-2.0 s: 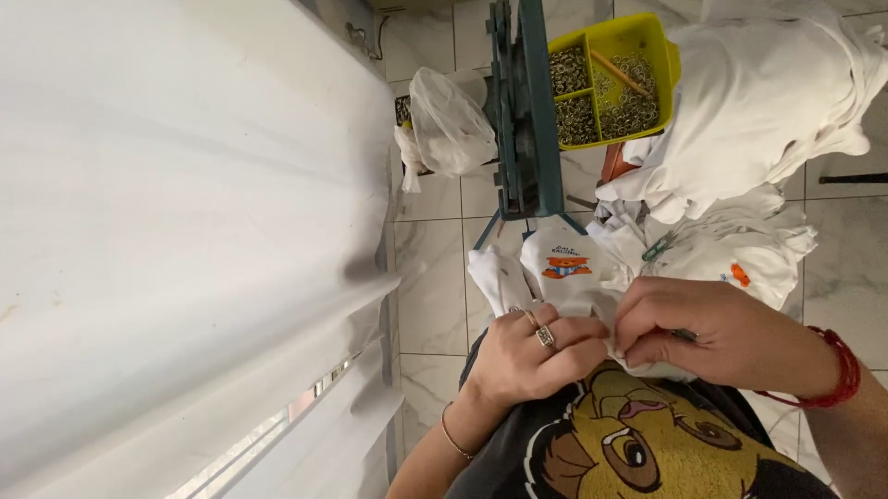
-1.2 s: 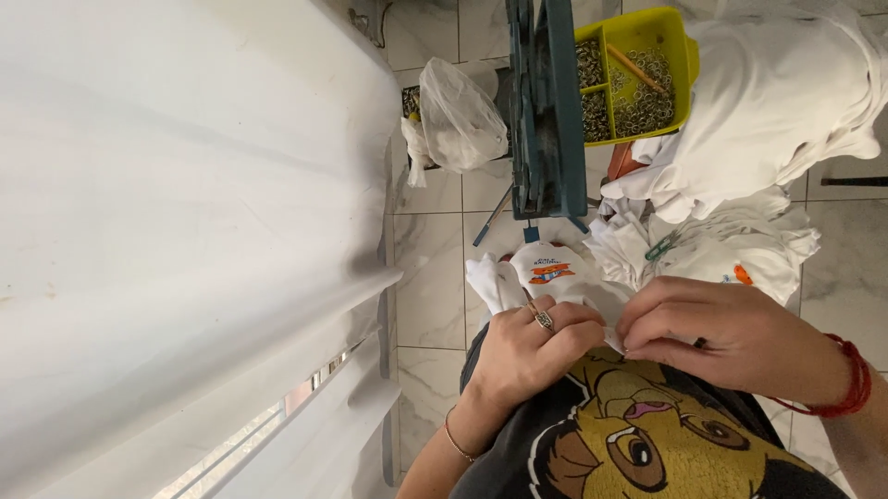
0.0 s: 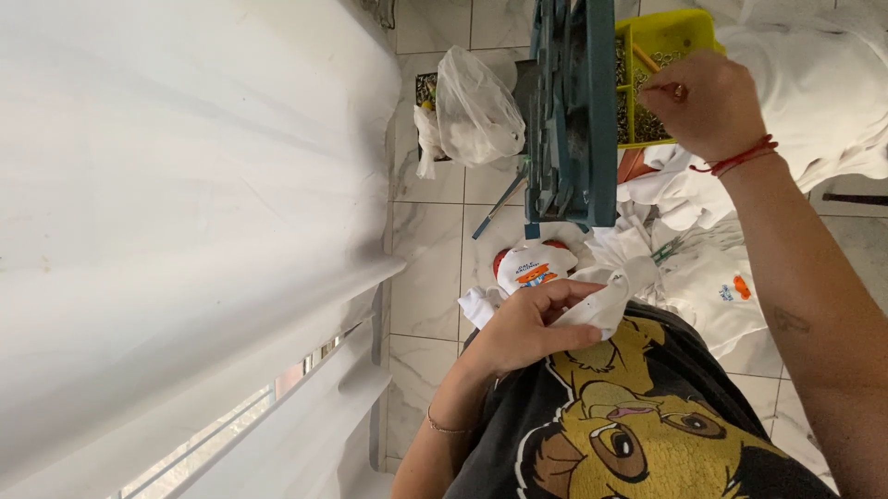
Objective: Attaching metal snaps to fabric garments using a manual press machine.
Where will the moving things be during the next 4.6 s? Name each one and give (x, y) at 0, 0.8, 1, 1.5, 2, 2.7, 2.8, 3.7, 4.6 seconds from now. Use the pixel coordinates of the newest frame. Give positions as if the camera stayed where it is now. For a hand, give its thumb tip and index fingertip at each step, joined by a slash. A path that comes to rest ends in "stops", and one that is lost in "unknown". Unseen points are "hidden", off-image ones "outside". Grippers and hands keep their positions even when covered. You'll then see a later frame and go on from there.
white baby garment with orange and blue print: (558, 280) (551, 287) (548, 289) (545, 289) (538, 288) (536, 294) (533, 295) (522, 294) (538, 250)
left hand: (598, 335)/(606, 291) (596, 364)/(613, 316) (594, 360)/(610, 315) (594, 357)/(601, 312) (590, 359)/(596, 315) (588, 358)/(603, 321) (587, 359)/(600, 319) (582, 344)/(578, 314) (524, 241)/(526, 238)
right hand: (647, 91)/(642, 92) (610, 104)/(623, 111) (630, 100)/(630, 112) (557, 198)/(555, 194) (553, 218)/(547, 191) (649, 96)/(642, 95) (655, 95)/(650, 90) (558, 199)/(556, 193) (559, 225)/(569, 231)

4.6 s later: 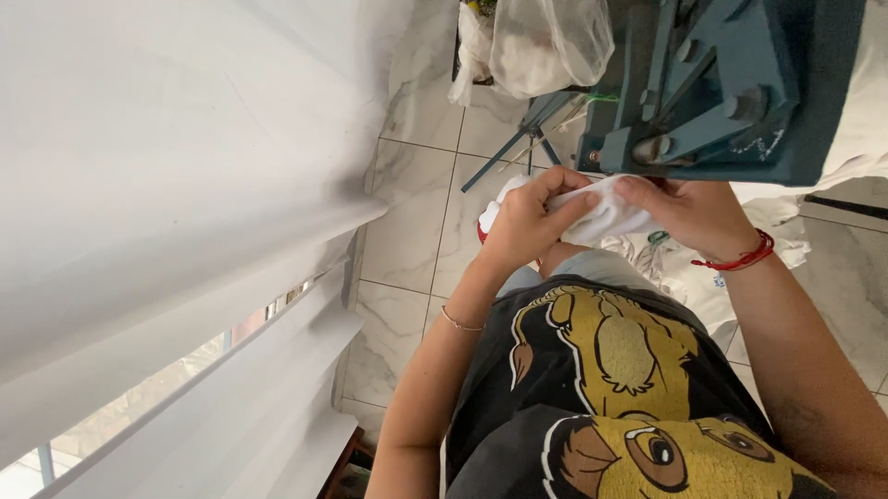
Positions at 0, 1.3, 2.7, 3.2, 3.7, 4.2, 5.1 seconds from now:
white baby garment with orange and blue print: (594, 212) (579, 191) (508, 168) (507, 183) (511, 151) (624, 258) (636, 255)
left hand: (591, 200)/(589, 196) (577, 166)/(575, 173) (570, 159)/(574, 168) (578, 157)/(578, 161) (568, 170)/(571, 178) (618, 274)/(619, 279) (671, 302)/(695, 301)
right hand: (621, 187)/(624, 195) (602, 153)/(615, 146) (612, 160)/(614, 153) (614, 171)/(619, 141) (599, 170)/(605, 135) (681, 275)/(683, 277) (706, 309)/(710, 305)

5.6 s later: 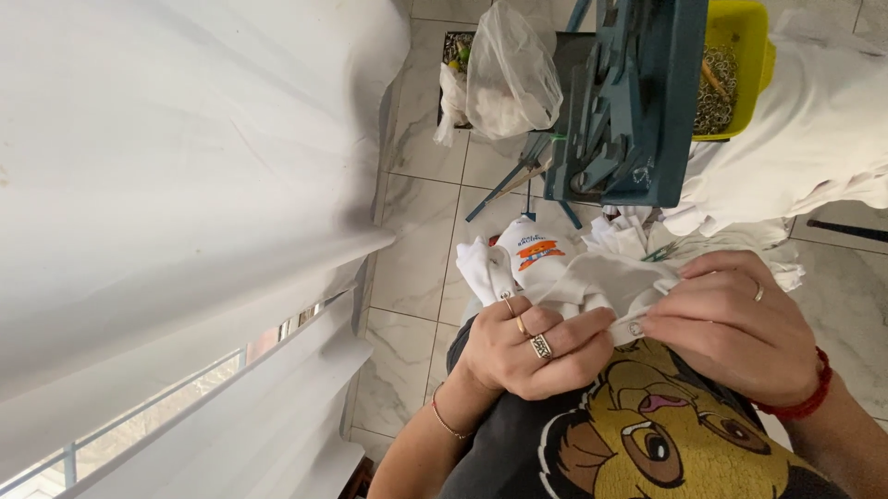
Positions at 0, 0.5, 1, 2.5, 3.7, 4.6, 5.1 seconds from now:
white baby garment with orange and blue print: (558, 274) (566, 280) (584, 272) (575, 279) (581, 279) (567, 275) (563, 269)
left hand: (596, 335)/(603, 340) (602, 341)/(584, 317) (639, 382)/(596, 355) (634, 364)/(585, 346) (628, 357)/(574, 341) (569, 352)/(599, 312) (569, 341)/(586, 298)
right hand: (652, 332)/(638, 323) (650, 330)/(639, 324) (657, 25)/(688, 32) (572, 174)/(560, 174) (680, 104)/(682, 105) (595, 165)/(591, 172) (586, 225)/(571, 227)

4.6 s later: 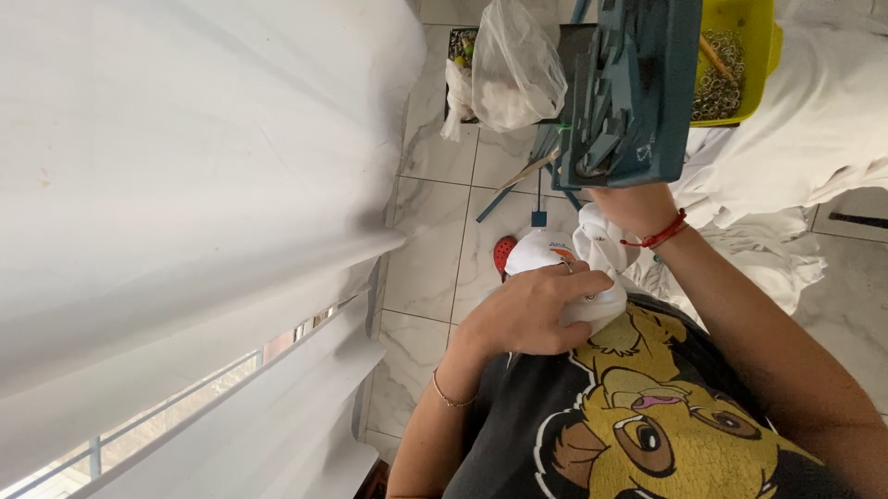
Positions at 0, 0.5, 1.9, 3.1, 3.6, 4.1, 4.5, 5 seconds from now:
white baby garment with orange and blue print: (576, 258) (572, 253) (542, 238) (562, 201) (557, 192) (567, 207) (565, 246) (591, 269)
left hand: (580, 334)/(609, 294) (580, 323)/(596, 281) (530, 284)/(524, 291) (556, 177)/(551, 184) (553, 170)/(548, 181) (555, 180)/(551, 185) (551, 260)/(560, 241) (597, 259)/(600, 266)
right hand: (602, 150)/(599, 158) (594, 209)/(580, 213) (563, 276)/(550, 261) (579, 159)/(582, 153) (582, 168)/(590, 156) (581, 178)/(588, 169) (570, 231)/(573, 218) (608, 256)/(600, 262)

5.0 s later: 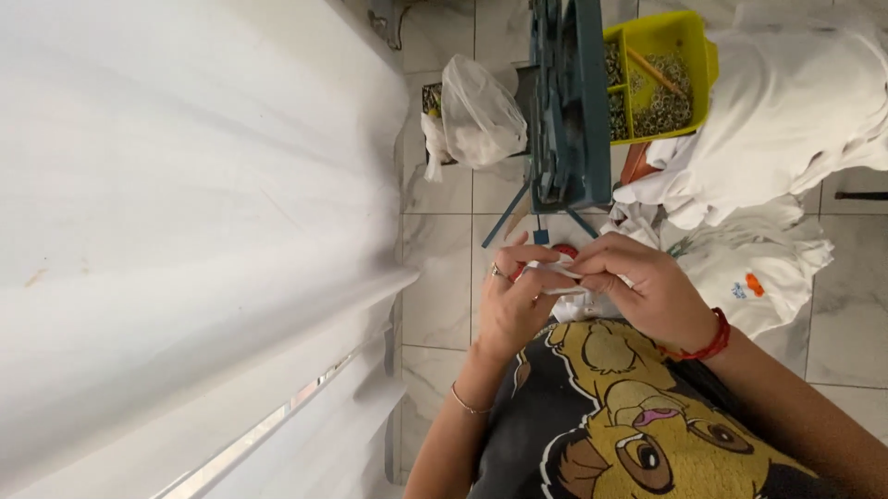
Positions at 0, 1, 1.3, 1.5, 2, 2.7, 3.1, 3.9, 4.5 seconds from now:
white baby garment with orange and blue print: (566, 284) (583, 259) (571, 241) (554, 236) (533, 258) (522, 260) (520, 266) (523, 260) (517, 270)
left hand: (571, 274)/(574, 280) (606, 270)/(579, 251) (574, 250)/(562, 242) (546, 251)/(559, 243) (515, 259)/(526, 254) (509, 268)/(517, 263) (511, 268)/(519, 258) (506, 264)/(515, 261) (501, 267)/(510, 261)
right hand: (580, 271)/(574, 277) (601, 244)/(596, 252) (617, 153)/(614, 158) (614, 58)/(615, 76) (603, 53)/(620, 53) (633, 43)/(629, 63) (578, 192)/(563, 167) (649, 90)/(654, 94) (638, 99)/(647, 102)

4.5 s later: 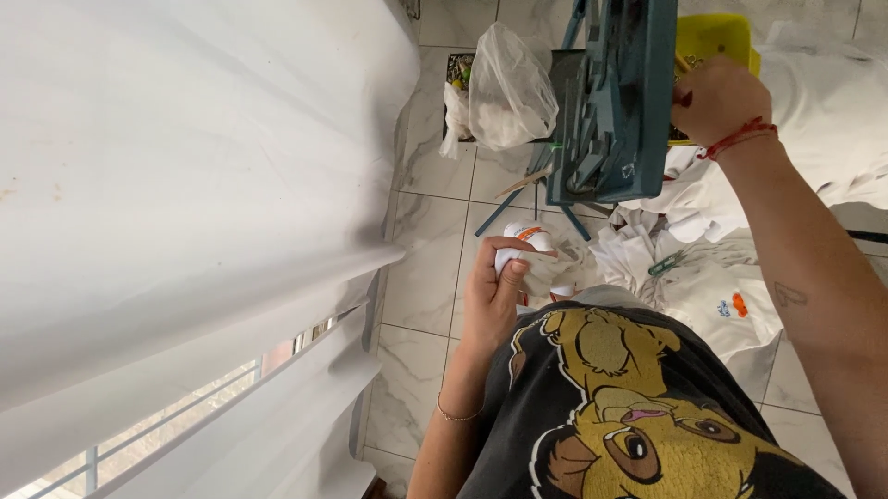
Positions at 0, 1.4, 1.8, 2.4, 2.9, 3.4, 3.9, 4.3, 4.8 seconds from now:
white baby garment with orange and blue print: (536, 261) (522, 282) (543, 282) (549, 285) (547, 277) (559, 281) (516, 271) (552, 262) (540, 228)
left hand: (520, 255)/(527, 251) (439, 294)/(462, 288) (596, 308)/(588, 284) (637, 327)/(623, 290) (636, 327)/(611, 293) (625, 292)/(633, 282) (589, 254)/(588, 250) (565, 234)/(561, 243) (554, 193)/(549, 197)
right hand: (666, 105)/(673, 110) (589, 264)/(583, 259) (641, 293)/(621, 299) (699, 280)/(671, 292) (704, 317)/(685, 295) (701, 305)/(668, 281) (610, 264)/(608, 240) (590, 233)/(583, 239) (560, 183)/(568, 177)

